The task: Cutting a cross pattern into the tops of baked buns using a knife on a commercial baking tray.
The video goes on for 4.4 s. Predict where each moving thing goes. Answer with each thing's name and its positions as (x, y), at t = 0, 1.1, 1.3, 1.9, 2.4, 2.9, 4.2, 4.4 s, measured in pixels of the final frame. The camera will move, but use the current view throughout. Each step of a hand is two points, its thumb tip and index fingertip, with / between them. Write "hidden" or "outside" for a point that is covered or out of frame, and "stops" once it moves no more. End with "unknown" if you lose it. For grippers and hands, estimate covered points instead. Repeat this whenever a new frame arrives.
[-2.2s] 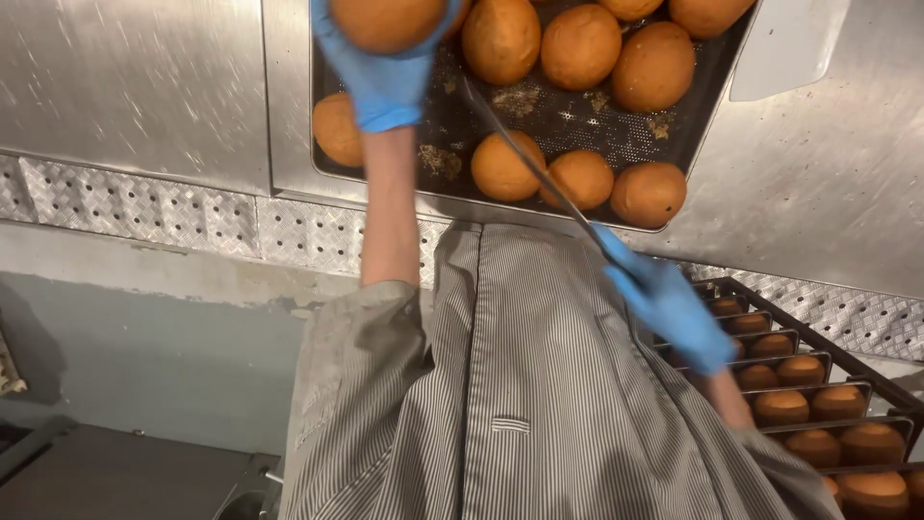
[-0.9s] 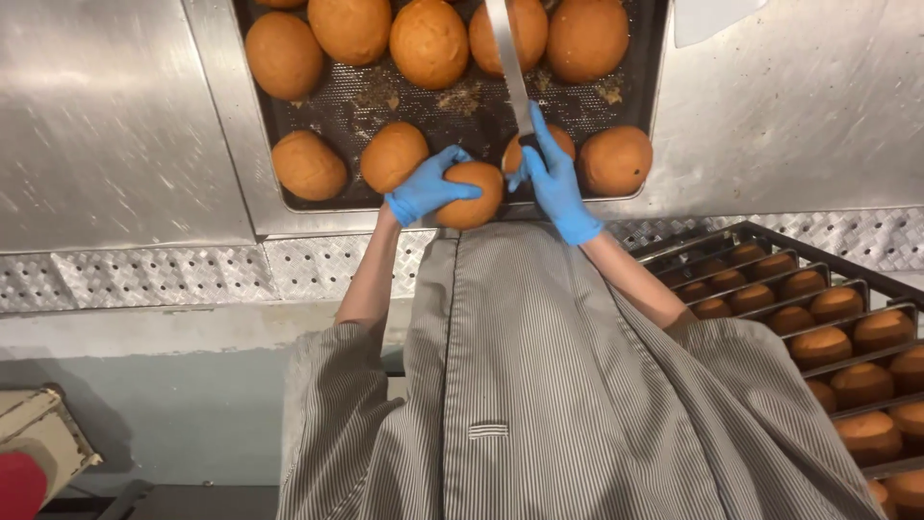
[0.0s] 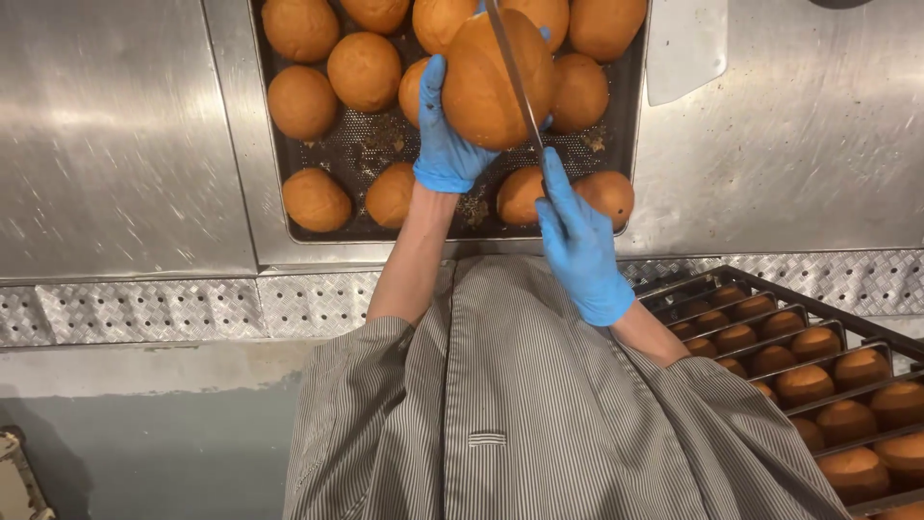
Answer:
long serrated knife: (517, 79) (510, 146) (553, 168) (503, 54) (485, 96) (501, 148) (498, 80) (506, 46)
round golden bun: (498, 79) (438, 50) (413, 38) (480, 54) (454, 48) (405, 31) (453, 36) (477, 49)
left hand: (440, 66)/(490, 39) (380, 30)/outside (353, 37)/(381, 7) (408, 46)/(453, 14) (392, 46)/(433, 15) (346, 33)/outside (394, 54)/(433, 8) (410, 55)/(455, 9)
right hand: (542, 206)/(549, 155) (553, 241)/(553, 197) (607, 269)/(606, 228) (525, 188)/(538, 128) (515, 208)/(518, 152) (563, 257)/(558, 210) (529, 217)/(535, 169) (522, 177)/(531, 113)

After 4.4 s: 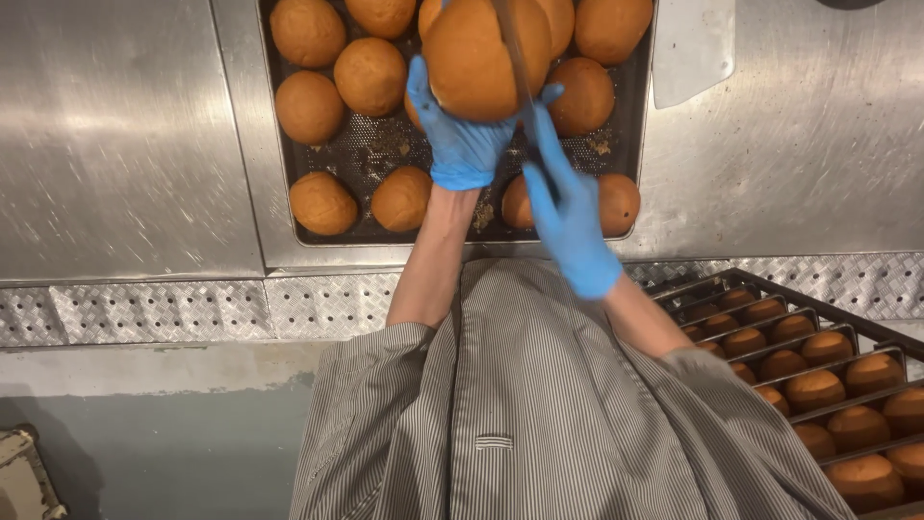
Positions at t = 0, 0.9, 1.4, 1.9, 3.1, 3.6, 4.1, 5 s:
long serrated knife: (514, 51) (555, 207) (641, 140) (656, 143) (543, 99) (533, 89) (593, 185) (524, 69)
round golden bun: (487, 55) (411, 78) (485, 204) stops
round golden bun: (518, 202) (518, 202) (518, 202) (553, 211) (556, 111) (552, 99) (464, 50) (528, 84)
left hand: (418, 59)/(463, 13) (380, 79)/(405, 48) (443, 165)/(440, 147) (555, 223)/(540, 183) (491, 83)/(539, 54) (483, 74)/(530, 50) (390, 40)/(456, 2) (449, 60)/(492, 30)
right hand: (528, 180)/(538, 117) (635, 301)/(624, 253) (675, 273)/(681, 217) (682, 265)/(688, 211) (567, 230)/(576, 183) (555, 216)/(563, 166) (630, 284)/(633, 250) (545, 199)/(551, 140)

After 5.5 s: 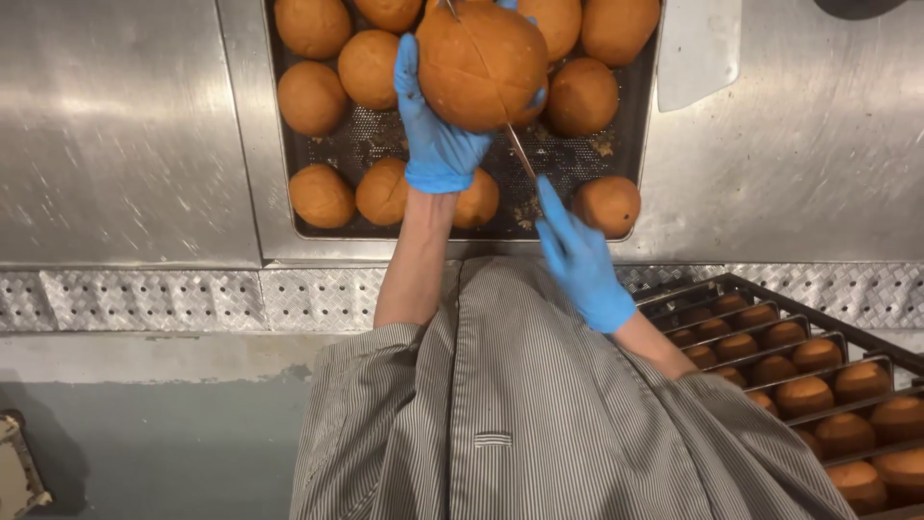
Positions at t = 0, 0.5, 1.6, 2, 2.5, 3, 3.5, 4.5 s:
long serrated knife: (504, 113) (611, 113) (552, 76) (545, 72) (538, 87) (724, 193) (760, 182) (687, 115)
round golden bun: (481, 66) (463, 62) (528, 71) (527, 71) (528, 61) (508, 123) (518, 213) (545, 211)
round golden bun with a dark spot: (608, 207) (608, 207) (608, 207) (608, 207) (608, 207) (608, 207) (608, 207) (626, 104)
left hand: (409, 45)/(466, 5) (397, 48)/(435, 21) (477, 74)/(506, 17) (469, 75)/(510, 37) (463, 55)/(501, 16) (487, 105)/(504, 85) (516, 184)/(505, 175) (557, 66)/(604, 66)
right hand: (541, 226)/(545, 180) (628, 254)/(637, 203) (564, 205)/(577, 147) (553, 200)/(565, 141) (551, 211)/(562, 154) (732, 318)/(745, 266) (744, 305)/(770, 254) (656, 240)/(697, 188)

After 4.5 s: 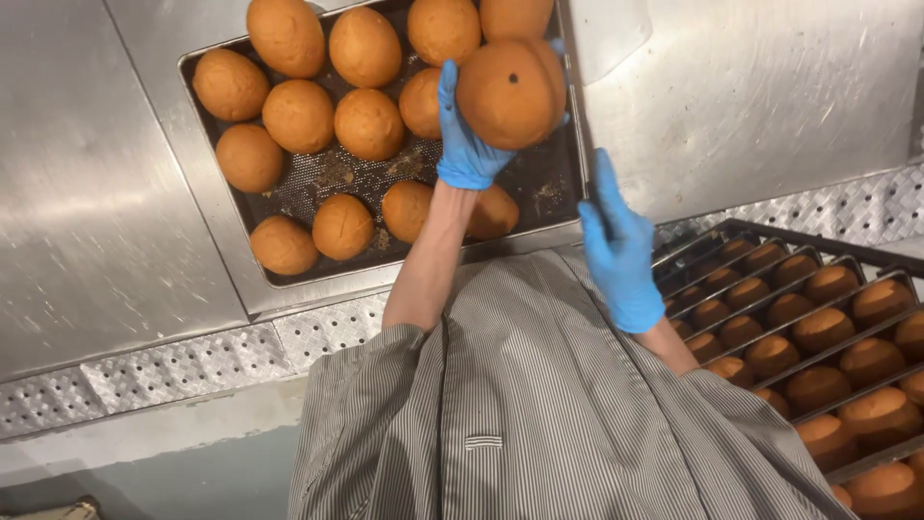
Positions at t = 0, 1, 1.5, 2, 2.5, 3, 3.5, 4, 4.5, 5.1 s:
long serrated knife: (576, 87) (491, 94) (474, 80) (460, 83) (575, 152) (443, 74) (441, 74) (433, 104) (444, 123) (505, 81)
round golden bun with a dark spot: (511, 92) (459, 82) (457, 76) (434, 78) (341, 53) (414, 82) (419, 88) (391, 81) (368, 76) (407, 75)
left hand: (452, 70)/(497, 58) (427, 64)/(457, 26) (405, 64)/(446, 28) (387, 59)/(427, 13) (299, 59)/(336, 15) (376, 73)/(401, 20) (382, 86)/(409, 39) (354, 79)/(396, 39) (329, 71)/(370, 35) (358, 69)/(397, 36)
right hand: (584, 212)/(604, 154) (536, 212)/(531, 164) (512, 190)/(506, 140) (512, 201)/(505, 151) (615, 251)/(613, 211) (496, 197)/(490, 139) (493, 195)/(484, 140) (497, 221)/(487, 172) (528, 239)/(514, 190) (538, 212)/(545, 152)

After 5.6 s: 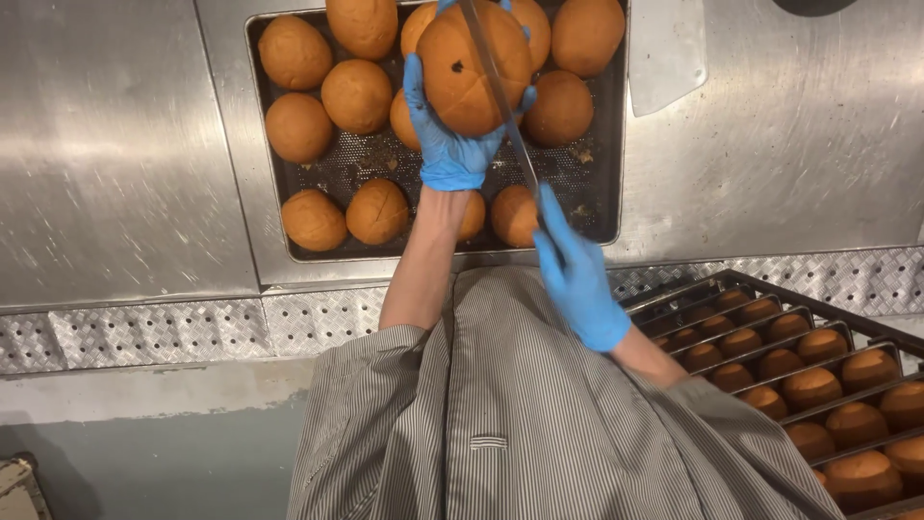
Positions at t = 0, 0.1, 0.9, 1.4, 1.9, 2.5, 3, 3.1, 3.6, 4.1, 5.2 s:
long serrated knife: (502, 104) (507, 111) (509, 99) (512, 70) (608, 229) (734, 178) (715, 166) (708, 162) (581, 102) (558, 99) (530, 165)
round golden bun with a dark spot: (474, 68) (479, 81) (485, 76) (495, 65) (493, 43) (588, 216) stops
round golden bun: (559, 108) (559, 108) (559, 108) (559, 108) (559, 108) (559, 108) (594, 164) (596, 155) (595, 110) (560, 112) (484, 83)
left hand: (420, 68)/(465, 31) (428, 78)/(468, 35) (426, 59)/(470, 35) (434, 44)/(465, 22) (435, 22)/(465, 0) (568, 186)/(556, 167) (569, 173)/(559, 145) (562, 165)/(556, 134) (521, 93)/(558, 78) (500, 89)/(529, 64) (423, 63)/(469, 36)
right hand: (536, 239)/(544, 188) (539, 237)/(547, 190) (532, 222)/(538, 166) (526, 198)/(535, 135) (675, 338)/(668, 287) (730, 308)/(748, 257) (709, 289)/(727, 240) (702, 281)/(720, 233) (586, 225)/(604, 174) (565, 215)/(576, 162) (571, 271)/(574, 225)

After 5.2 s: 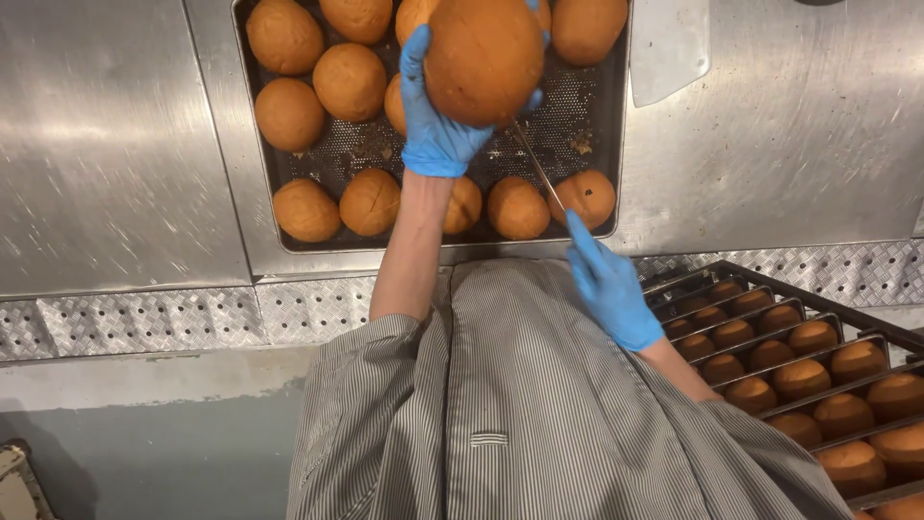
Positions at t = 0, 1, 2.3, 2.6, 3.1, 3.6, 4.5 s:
long serrated knife: (528, 149) (498, 101) (508, 147) (596, 175) (502, 75) (497, 108) (477, 88)
round golden bun: (484, 56) (469, 70) (431, 55) (422, 45) (471, 58) (458, 72) (446, 68)
left hand: (419, 38)/(467, 10) (418, 53)/(460, 19) (369, 36)/(419, 2) (360, 43)/(411, 5) (411, 66)/(440, 4) (406, 69)/(453, 24) (387, 68)/(446, 25)
right hand: (569, 258)/(573, 211) (536, 231)/(539, 180) (557, 255)/(557, 211) (621, 270)/(623, 224) (529, 211)/(539, 152) (537, 243)/(541, 193) (507, 205)/(505, 151)

